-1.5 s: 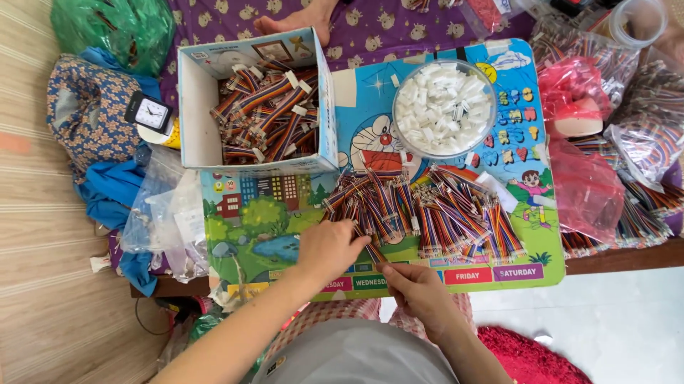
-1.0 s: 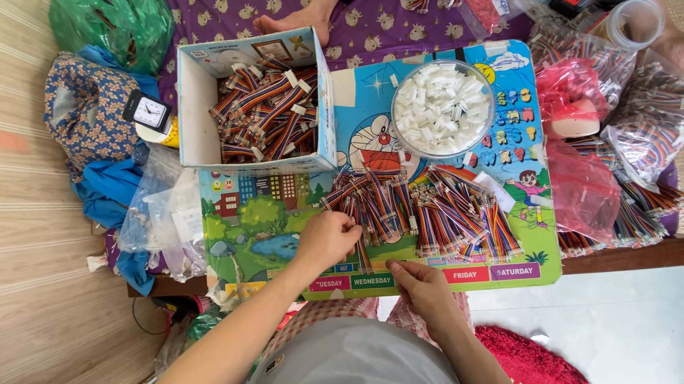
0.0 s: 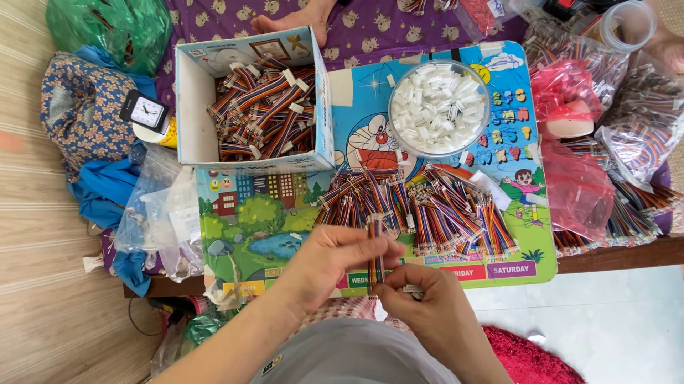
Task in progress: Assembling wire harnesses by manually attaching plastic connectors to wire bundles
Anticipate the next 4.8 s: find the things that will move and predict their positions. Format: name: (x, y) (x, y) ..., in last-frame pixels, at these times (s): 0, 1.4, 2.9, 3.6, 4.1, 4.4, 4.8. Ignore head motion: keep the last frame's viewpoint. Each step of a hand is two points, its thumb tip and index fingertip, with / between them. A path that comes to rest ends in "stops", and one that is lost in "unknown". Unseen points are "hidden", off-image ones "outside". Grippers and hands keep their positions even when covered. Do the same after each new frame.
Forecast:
multicolored ribbon wire: (375, 256) (360, 275) (388, 293) (396, 288) stops
white plastic connector: hidden (425, 253) (409, 291) stops
handful of white connectors: (414, 291) (428, 284) (440, 292) (447, 288) stops
left hand: (386, 242)/(397, 249) (385, 264)/(391, 274) (394, 301)/(387, 314) (394, 295)/(382, 306) (394, 293)/(384, 304) (394, 293)/(384, 309) (393, 293)/(380, 310)
right hand: (378, 289)/(385, 306) (428, 260)/(415, 242) (418, 300)/(407, 282) (417, 299)/(408, 283) (413, 302)/(405, 288) stops

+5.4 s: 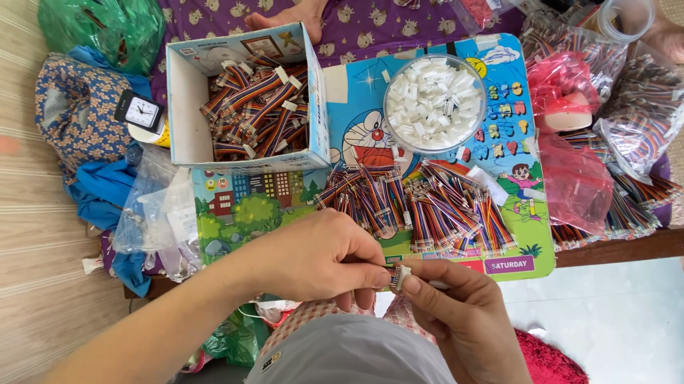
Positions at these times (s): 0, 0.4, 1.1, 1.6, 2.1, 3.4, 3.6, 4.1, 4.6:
multicolored ribbon wire: (387, 275) (384, 275) (380, 264) (252, 105) stops
multicolored ribbon wire: hidden hidden hidden hidden (373, 228) (366, 274) (380, 263) (403, 307) (373, 299)
white plastic connector: (403, 276) (397, 276) (399, 265) (280, 87) stops
white plastic connector: hidden hidden hidden hidden hidden (425, 260) (419, 257) (414, 304) (403, 288)
handful of white connectors: (438, 284) (433, 283) (433, 277) (445, 288) hidden (433, 288) (438, 298) hidden hidden
left hand: (386, 280)/(367, 304) (380, 273)/(361, 302) (385, 265)/(361, 274) (343, 211)/(331, 226) (378, 247)/(370, 250) (398, 258)/(400, 276) (396, 268)/(392, 289) (403, 315)/(401, 329) (390, 303)/(381, 314)
right hand: (406, 285)/(400, 268) (398, 285)/(395, 266) (402, 273)/(397, 255) (429, 247)/(413, 243) (373, 266)/(361, 262) (426, 260)/(409, 223) (428, 251)/(408, 244) (393, 271)/(375, 278) (410, 296)/(398, 279)

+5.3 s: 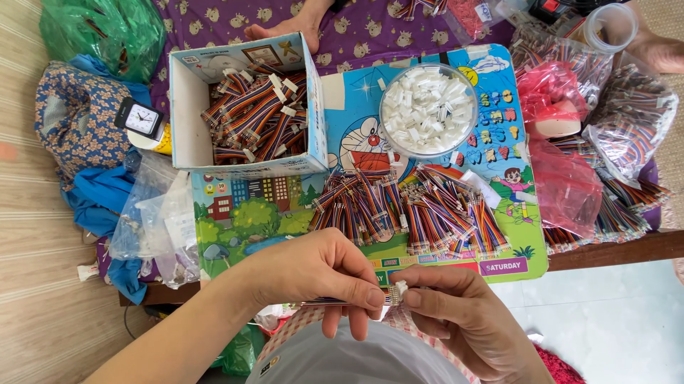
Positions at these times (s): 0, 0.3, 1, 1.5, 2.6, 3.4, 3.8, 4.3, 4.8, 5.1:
multicolored ribbon wire: (347, 300) (347, 299) (380, 285) (380, 273) (386, 262) (389, 266) (389, 270) (257, 94) stops
white plastic connector: (401, 290) (400, 290) (391, 284) (394, 267) (403, 260) (398, 262) (396, 264) (288, 88) stops
left hand: (383, 303)/(375, 317) (384, 301)/(373, 318) (379, 292)/(364, 310) (380, 278)/(364, 302) (383, 267)/(379, 263) (385, 269)/(388, 259) (384, 274)/(391, 258) (304, 129)/(295, 103) (335, 259)/(332, 269) (337, 255)/(330, 266)
right hand: (410, 300)/(397, 279) (408, 301)/(393, 279) (390, 294)/(387, 282) (395, 279)/(395, 264) (404, 269)/(404, 256) (399, 269)/(398, 260) (396, 272)/(394, 265) (442, 242)/(427, 234) (384, 268)/(371, 260) (371, 269)/(362, 262)

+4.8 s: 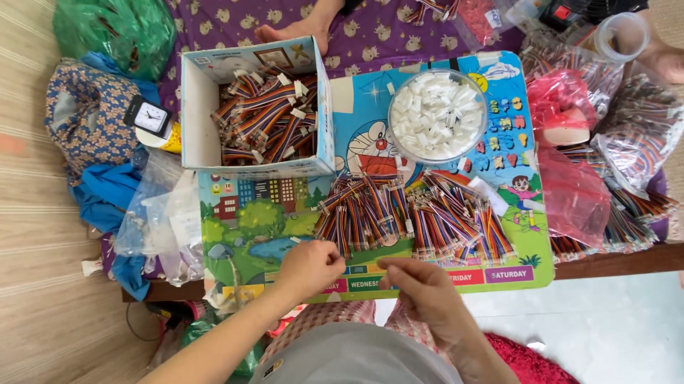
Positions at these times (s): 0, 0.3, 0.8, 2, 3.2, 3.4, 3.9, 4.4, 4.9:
multicolored ribbon wire: (337, 230) (335, 231) (341, 231) (366, 237) (383, 314) (376, 307) (373, 295) (373, 286) (363, 300)
left hand: (339, 261)/(336, 271) (341, 257)/(334, 268) (349, 252)/(340, 266) (390, 252)/(385, 266) (411, 293)/(419, 300) (411, 283)/(414, 290) (402, 305)/(387, 325) (394, 294)/(394, 308) (392, 304)/(374, 320)
right hand: (388, 271)/(375, 263) (376, 273)/(366, 265) (370, 277)/(362, 264) (376, 268)/(384, 304) (403, 266)/(390, 271) (405, 267)/(394, 260) (404, 277)/(390, 250) (404, 290)/(387, 262) (411, 297)/(401, 285)

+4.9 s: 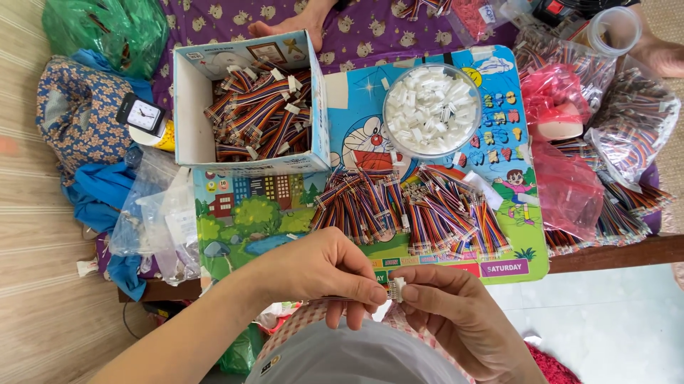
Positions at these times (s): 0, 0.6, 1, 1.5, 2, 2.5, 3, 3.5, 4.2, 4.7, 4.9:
multicolored ribbon wire: (358, 294) (342, 292) (348, 290) (376, 281) (370, 278) (377, 280) (369, 271) (263, 112) (259, 104) stops
multicolored ribbon wire: hidden hidden hidden hidden hidden hidden hidden hidden (361, 196) (369, 221) (375, 221)
white plastic connector: (399, 288) (397, 285) (393, 286) (388, 280) (395, 276) (393, 275) (392, 275) (289, 101) (288, 96) stops
handful of white connectors: hidden hidden hidden (424, 294) (424, 292) (425, 290) (425, 288) (409, 282) (390, 275) (402, 282) hidden
left hand: (387, 298)/(369, 314) (384, 293)/(370, 311) (383, 294)/(369, 308) (382, 288)/(367, 297) (381, 268)/(371, 290) (385, 270)/(379, 288) (381, 278)/(361, 303) (284, 111)/(279, 134) (344, 198)/(342, 194) (341, 208)/(343, 193) (379, 252)/(392, 252)
right hand: (406, 291)/(396, 279) (404, 290)/(393, 272) (401, 292)/(390, 271) (382, 292)/(379, 278) (395, 283)/(392, 267) (392, 282)/(387, 269) (390, 282)/(391, 268) (431, 249)/(420, 241) (380, 243)/(358, 241) (386, 256)/(367, 258) (382, 256)/(384, 279)

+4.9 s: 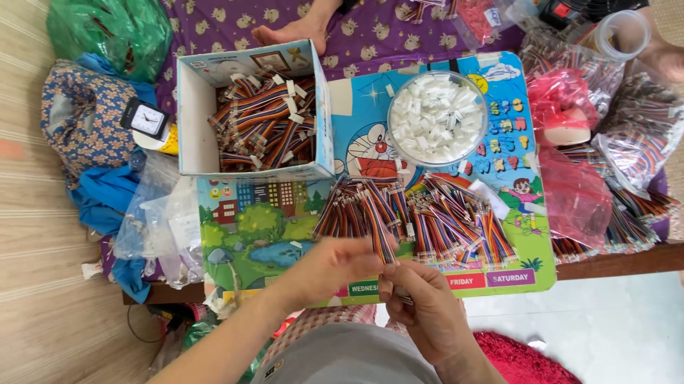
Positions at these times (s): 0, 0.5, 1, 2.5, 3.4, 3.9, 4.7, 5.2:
multicolored ribbon wire: (379, 230) (369, 248) (385, 315) (369, 315) (383, 286) (382, 289) (395, 274) (395, 274)
white plastic connector: hidden hidden hidden (401, 303) (399, 284) (393, 289) (405, 269) (402, 271)
left hand: (383, 263)/(396, 262) (377, 233)/(393, 235) (410, 301)/(418, 313) (391, 314)/(380, 332) (394, 296)/(389, 311) (381, 289)/(359, 311) (390, 277)/(394, 271) (392, 275)/(396, 270)
right hand: (386, 266)/(388, 290) (388, 291)/(377, 280) (407, 267)/(384, 273) (408, 313)/(397, 292) (403, 292)/(400, 277) (394, 298)/(390, 284) (407, 279)/(404, 262) (404, 280)/(401, 263)

